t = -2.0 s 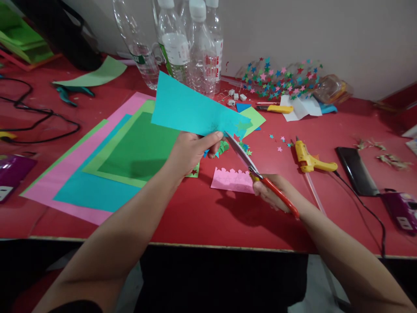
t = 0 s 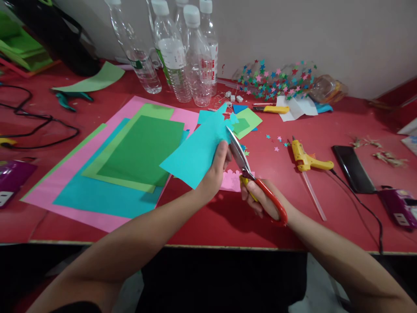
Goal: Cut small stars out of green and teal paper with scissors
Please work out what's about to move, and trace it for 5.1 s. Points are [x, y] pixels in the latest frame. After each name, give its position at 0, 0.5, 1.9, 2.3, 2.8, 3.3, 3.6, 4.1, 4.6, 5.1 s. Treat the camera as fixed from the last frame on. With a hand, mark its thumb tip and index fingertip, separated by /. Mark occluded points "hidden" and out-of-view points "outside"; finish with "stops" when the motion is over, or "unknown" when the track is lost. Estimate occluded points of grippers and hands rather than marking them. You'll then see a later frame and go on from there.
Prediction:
teal paper strip with star cutouts: [199, 148] [198, 148] [199, 92] [210, 94] [215, 99] [215, 99] [214, 100] [202, 98] [197, 109] [201, 111]
left hand: [229, 139]/[227, 165] [227, 139]/[228, 166] [213, 127]/[211, 141] [216, 127]/[211, 143] [216, 129]/[211, 143] [216, 129]/[211, 144] [215, 129]/[210, 145] [219, 131]/[216, 142] [221, 133]/[220, 145] [225, 136]/[224, 149]
right hand: [243, 181]/[246, 198] [241, 181]/[250, 197] [244, 187]/[255, 195] [244, 188]/[256, 194] [244, 187]/[259, 193] [243, 187]/[258, 193] [243, 189]/[259, 193] [247, 183]/[254, 195] stops

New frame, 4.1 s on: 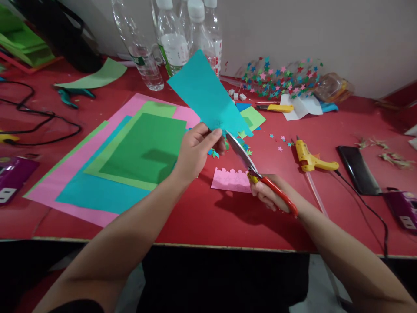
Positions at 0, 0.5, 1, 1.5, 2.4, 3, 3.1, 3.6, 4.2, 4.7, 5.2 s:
teal paper strip with star cutouts: [207, 95] [201, 107] [205, 109] [204, 106] [261, 115] [265, 128] [265, 128] [264, 128] [258, 145] [254, 96] [242, 96]
left hand: [223, 130]/[220, 141] [225, 132]/[224, 144] [229, 135]/[228, 148] [227, 136]/[226, 147] [217, 129]/[218, 137] [222, 134]/[223, 144] [222, 134]/[223, 143] [222, 133]/[222, 143] [219, 132]/[219, 141] [222, 135]/[221, 142] [226, 136]/[221, 144]

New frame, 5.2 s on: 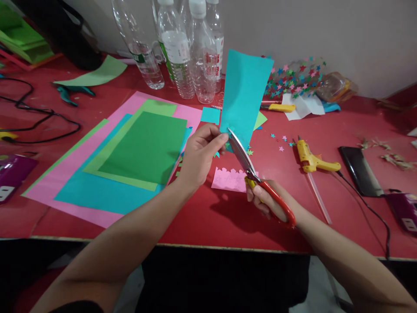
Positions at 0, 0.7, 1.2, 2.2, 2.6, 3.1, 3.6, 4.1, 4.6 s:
teal paper strip with star cutouts: [244, 95] [248, 97] [253, 95] [259, 145] [251, 156] stops
left hand: [227, 135]/[222, 143] [229, 138]/[225, 145] [227, 137]/[225, 144] [220, 134]/[220, 140] [219, 140]/[218, 144] [219, 141]/[218, 145] [220, 140]/[218, 145] [219, 142]/[218, 146] [221, 139]/[219, 143]
right hand: [252, 185]/[251, 200] [248, 185]/[256, 198] [247, 185]/[262, 196] [252, 186]/[254, 198] [250, 189]/[261, 198] [250, 189]/[262, 198] [250, 189]/[262, 197] [254, 187]/[261, 201] [250, 187]/[261, 197]

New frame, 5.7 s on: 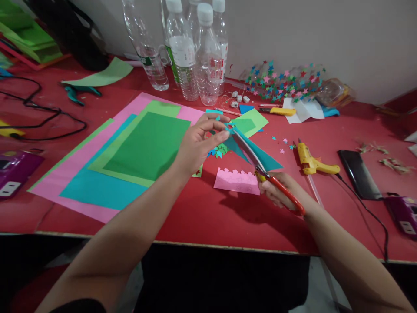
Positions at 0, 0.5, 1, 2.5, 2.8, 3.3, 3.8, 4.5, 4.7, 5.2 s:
teal paper strip with star cutouts: [254, 154] [247, 151] [232, 155] [235, 157] [235, 157] [235, 157] [235, 157] [239, 159] [244, 147] [265, 157]
left hand: [229, 135]/[227, 137] [224, 129]/[222, 137] [223, 133]/[221, 141] [228, 135]/[225, 144] [228, 135]/[226, 144] [227, 135]/[226, 144] [227, 136]/[224, 143] [225, 137]/[223, 139] [219, 132]/[217, 134] [232, 140]/[229, 140]

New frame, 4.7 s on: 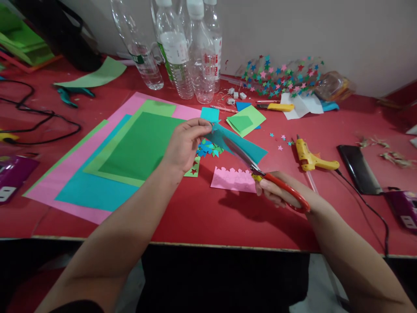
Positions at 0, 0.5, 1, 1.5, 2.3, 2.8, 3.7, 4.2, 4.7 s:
teal paper strip with star cutouts: [240, 145] [262, 154] [261, 154] [260, 136] [262, 137] [262, 137] [265, 145] [282, 138] [277, 141]
scissors with red and yellow handles: [261, 174] [262, 174] [261, 176] [256, 174] [256, 174] [257, 174] [301, 143] [324, 140] [315, 142]
left hand: [214, 130]/[212, 132] [227, 138]/[225, 138] [228, 139]/[223, 142] [229, 140]/[226, 146] [230, 141]/[225, 147] [229, 140]/[225, 148] [242, 153]/[236, 156] [239, 145]/[236, 150] [244, 152]/[239, 148]
right hand: [257, 181]/[262, 196] [258, 181]/[258, 194] [257, 187]/[259, 193] [247, 181]/[256, 195] [248, 182]/[255, 196] [249, 186]/[257, 194] [277, 149]/[286, 170] [299, 140]/[304, 158] [293, 143]/[299, 158]

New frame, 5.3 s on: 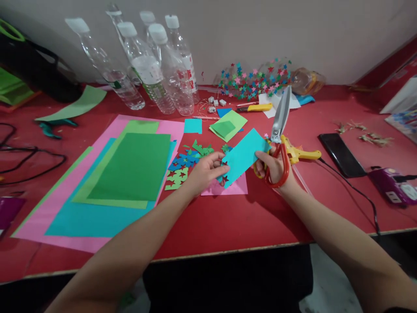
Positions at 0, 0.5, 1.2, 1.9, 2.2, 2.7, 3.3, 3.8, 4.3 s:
teal paper strip with star cutouts: [244, 156] [219, 119] [211, 109] [207, 108] [206, 107] [213, 119] [220, 111] [212, 113] [207, 112]
scissors with red and yellow handles: [276, 142] [268, 144] [247, 171] [245, 172] [244, 174] [243, 173] [242, 167] [240, 163] [238, 168]
left hand: [232, 168]/[227, 161] [215, 149]/[213, 148] [209, 146]/[209, 147] [209, 145]/[206, 145] [210, 146]/[210, 152] [208, 147]/[208, 155] [207, 138]/[204, 155] [202, 137]/[196, 155] [200, 139]/[196, 157]
right hand: [254, 151]/[260, 168] [257, 152]/[259, 162] [239, 183]/[252, 186] [237, 181]/[253, 188] [234, 185]/[250, 187] [234, 184]/[253, 185] [235, 178]/[253, 183] [232, 172]/[245, 181] [230, 178]/[244, 184]

